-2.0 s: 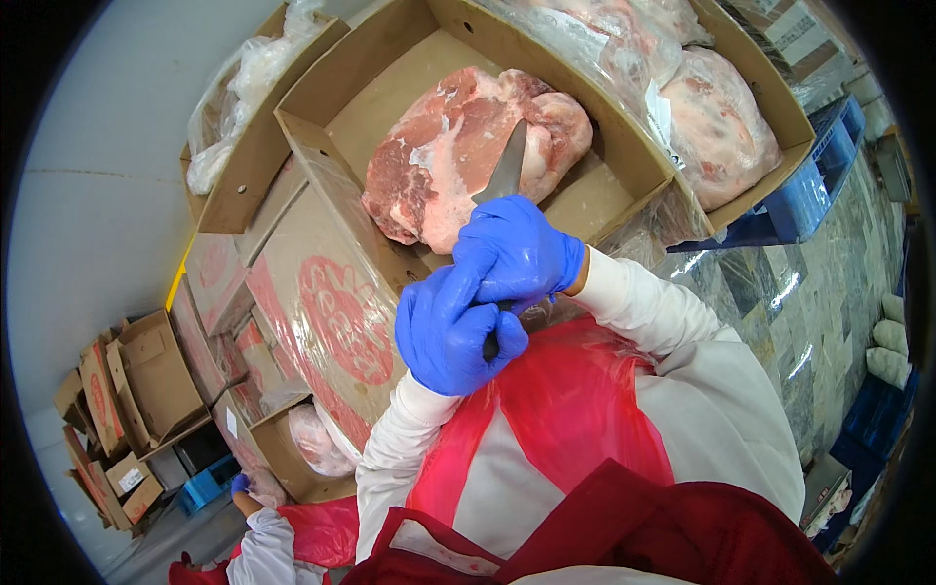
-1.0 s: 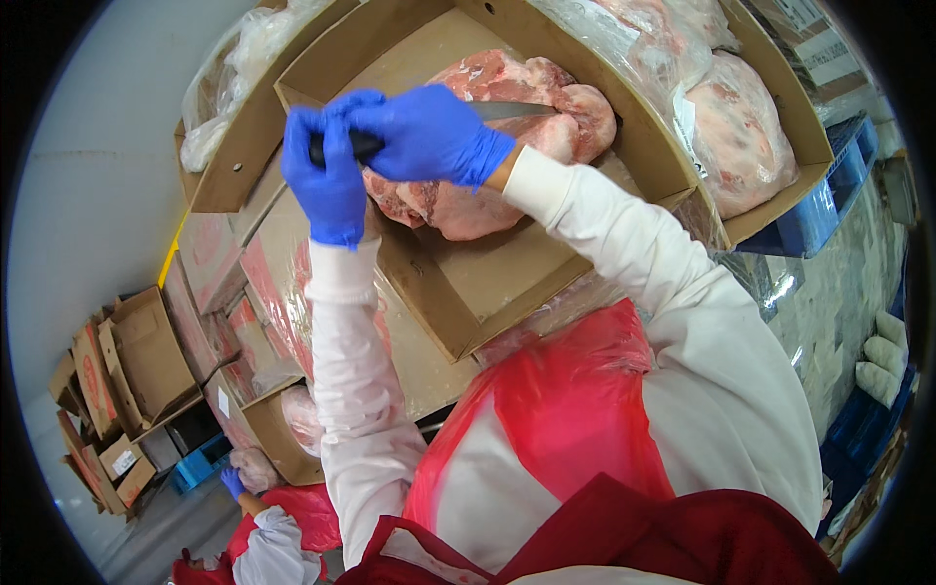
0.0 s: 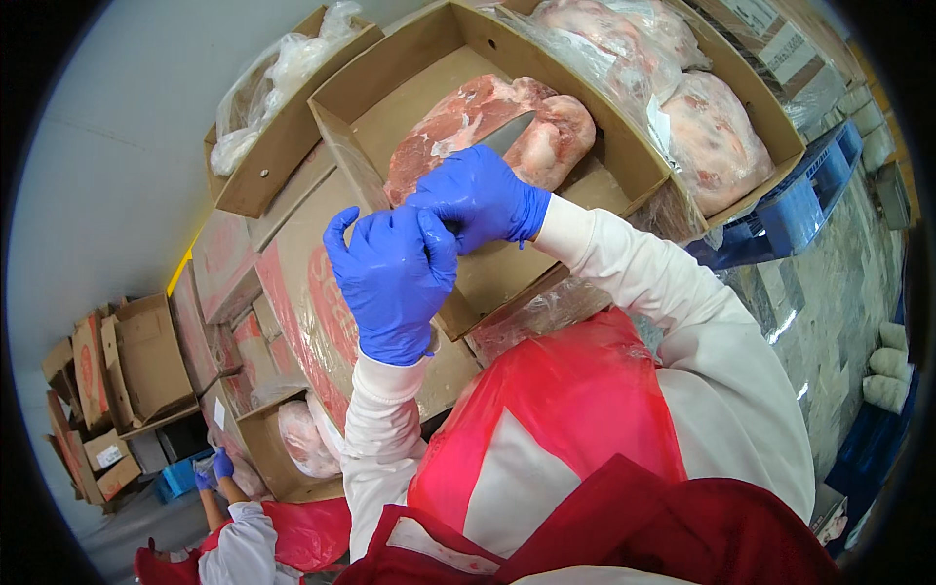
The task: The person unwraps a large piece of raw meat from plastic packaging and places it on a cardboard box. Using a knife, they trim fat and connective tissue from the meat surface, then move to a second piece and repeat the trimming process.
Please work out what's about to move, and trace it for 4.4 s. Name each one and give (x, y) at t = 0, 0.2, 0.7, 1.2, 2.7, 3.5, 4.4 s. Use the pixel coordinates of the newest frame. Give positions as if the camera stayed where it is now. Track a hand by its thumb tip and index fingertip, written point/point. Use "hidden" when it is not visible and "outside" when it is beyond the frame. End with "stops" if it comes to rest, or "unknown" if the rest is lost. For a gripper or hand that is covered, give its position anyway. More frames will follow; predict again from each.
black-handled knife: (480, 161) (485, 161) (465, 85) (423, 64) (622, 97) (609, 89) (529, 75)
large unwrapped piece of raw pork: (488, 149) (488, 149) (488, 149) (488, 149) (491, 159) (496, 159) (495, 179)
left hand: (434, 220)/(420, 226) (450, 221)/(436, 228) (410, 46)/(391, 59) (346, 79)/(380, 94) (417, 148)/(406, 159) (417, 139)/(416, 155) (440, 238)/(443, 229)
right hand: (431, 237)/(421, 220) (444, 238)/(433, 219) (378, 76)/(387, 69) (366, 71)/(371, 56) (602, 82)/(609, 87) (627, 76)/(631, 77) (547, 76)/(538, 78)

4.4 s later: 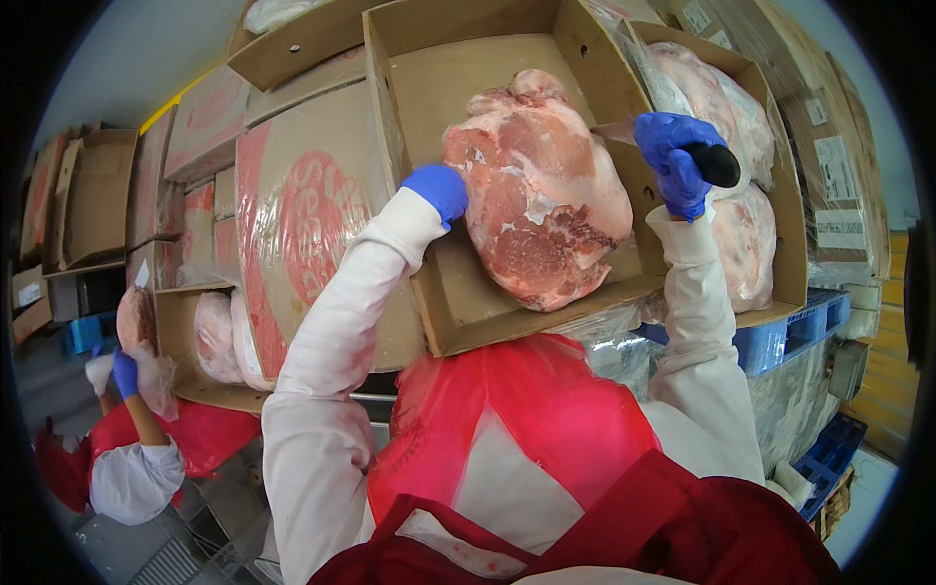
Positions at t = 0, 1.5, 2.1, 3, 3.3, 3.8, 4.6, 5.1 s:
black-handled knife: (651, 139) (624, 145) (598, 184) (609, 149) (593, 154) (593, 129) (537, 128) (600, 160)
left hand: (443, 210)/(449, 202) (509, 185)/(469, 132) (507, 184)/(468, 126) (507, 194)/(470, 125) (508, 194)/(463, 127) (504, 195)/(466, 129) (511, 204)/(464, 152) (505, 198)/(462, 153)
right hand: (670, 157)/(654, 145) (659, 184)/(661, 160) (614, 226)/(628, 216) (662, 206)/(633, 150) (651, 209)/(618, 163) (642, 173)/(614, 152) (554, 184)/(546, 137) (635, 233)/(627, 186)

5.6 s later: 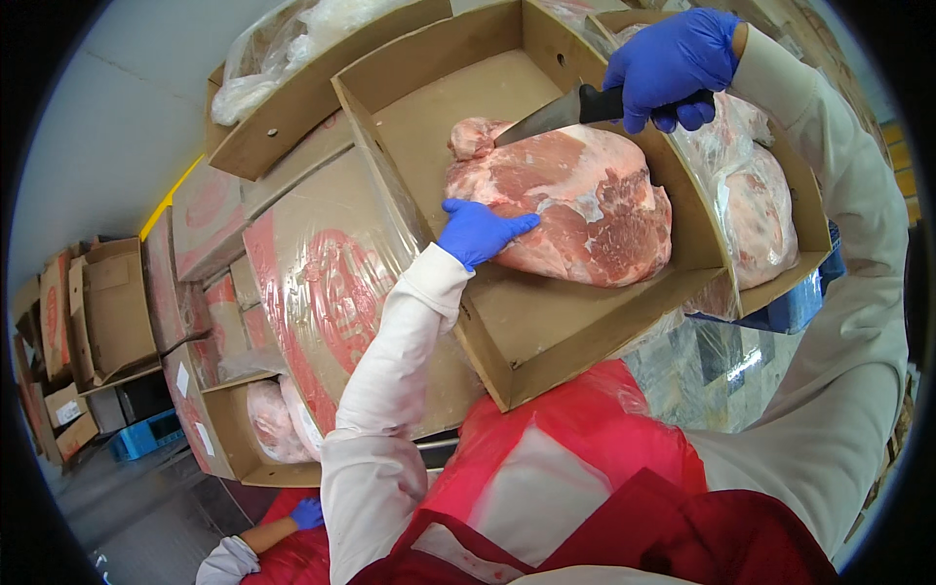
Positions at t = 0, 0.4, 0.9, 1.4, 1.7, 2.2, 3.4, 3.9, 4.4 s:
black-handled knife: (576, 107) (574, 188) (592, 104) (580, 177) (602, 131) (610, 143) (618, 138) (595, 146) (615, 138)
left hand: (536, 226)/(493, 204) (529, 241)/(518, 223) (525, 224)/(475, 193) (535, 229)/(486, 210) (522, 226)/(484, 201) (525, 226)/(485, 208) (527, 221)/(463, 179) (521, 223)/(454, 172) (519, 224)/(453, 161)
right hand: (638, 132)/(628, 111) (615, 244)/(613, 217) (652, 125)/(644, 114) (625, 224)/(617, 197) (655, 168)/(640, 156) (654, 178)/(638, 158) (660, 173)/(650, 160) (634, 189)/(628, 172) (661, 180)/(663, 173)

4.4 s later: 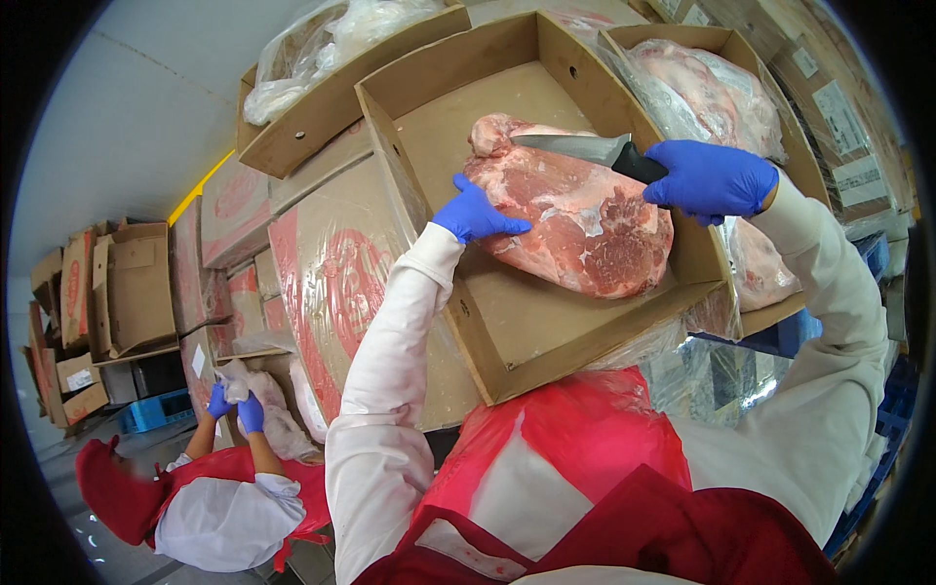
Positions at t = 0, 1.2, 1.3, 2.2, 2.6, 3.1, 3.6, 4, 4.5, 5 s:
black-handled knife: (613, 152) (594, 150) (586, 130) (590, 134) (578, 89) (586, 174) (615, 112) (607, 147) stops
large unwrapped piece of raw pork: (570, 208) (559, 196) (560, 195) (555, 193) (555, 192) (554, 193) (571, 202) (565, 196) (567, 188) (560, 178)
left hand: (527, 233)/(469, 169) (533, 233)/(484, 188) (534, 231)/(484, 188) (533, 233)/(491, 191) (541, 236)/(463, 194) (536, 231)/(494, 199) (497, 153)/(471, 133) (483, 138)/(481, 124) (495, 144)/(489, 143) (478, 93)/(473, 100)
right hand: (655, 193)/(661, 188) (636, 184)/(640, 173) (634, 156)/(636, 141) (631, 165)/(629, 154) (638, 92)/(634, 84) (617, 215)/(615, 195) (609, 159)/(615, 150) (614, 192)/(617, 187) stops

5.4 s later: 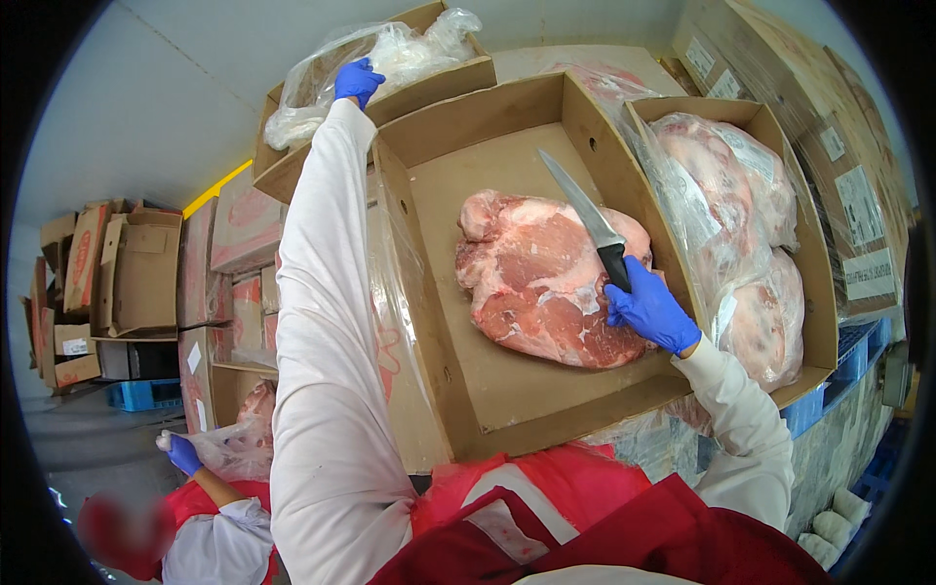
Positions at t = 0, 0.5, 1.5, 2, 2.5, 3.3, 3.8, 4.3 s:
black-handled knife: (605, 238) (613, 239) (604, 230) (586, 218) (562, 263) (585, 244) (557, 230) (570, 206)
large unwrapped piece of raw pork: (553, 278) (553, 278) (553, 278) (575, 284) (573, 276) (564, 279) stops
left hand: (390, 69)/(384, 62) (381, 98)/(367, 84) (531, 264)/(529, 211) (529, 305)/(473, 254) (531, 301)/(481, 247) (529, 311)/(492, 267) (515, 314)/(475, 257) (507, 364)/(503, 292)
right hand: (612, 287)/(616, 276) (615, 285)/(621, 280) (634, 267)/(647, 264) (616, 246)/(636, 241) (577, 305)/(587, 292) (607, 279)/(626, 276) (574, 274)/(580, 255) (633, 148)/(633, 154)

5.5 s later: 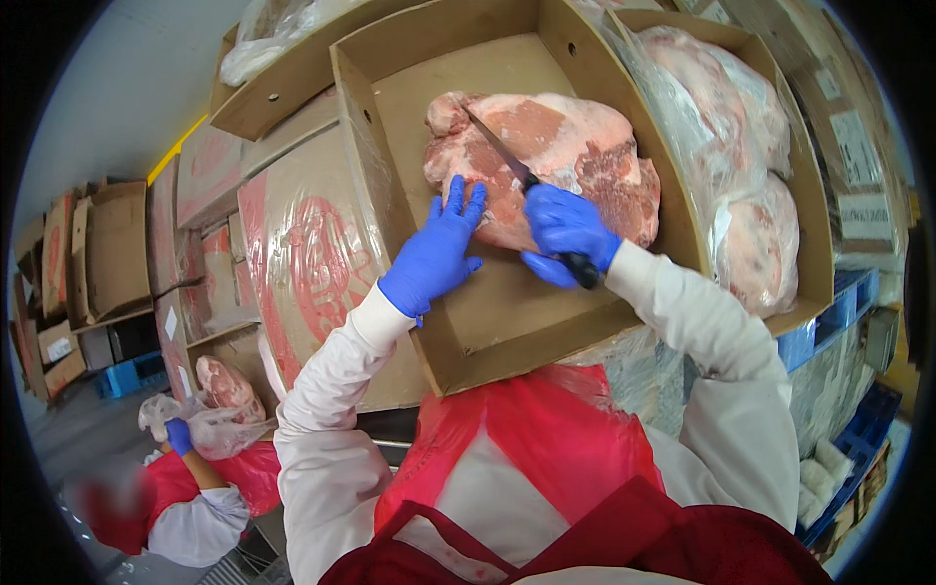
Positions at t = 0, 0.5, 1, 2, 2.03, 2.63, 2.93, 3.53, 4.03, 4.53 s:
black-handled knife: (524, 177) (595, 48) (537, 161) (515, 184) (508, 179) (535, 98) (577, 49) (574, 24) (504, 69) (498, 88)
right hand: (529, 245)/(552, 245) (637, 45)/(639, 78) (543, 191)/(555, 208) (518, 234)/(543, 239) (516, 236)/(540, 241) (574, 73)/(598, 99) (637, 30)/(662, 57) (646, 4)/(663, 21) (533, 45)/(547, 53) (523, 70)/(554, 85)

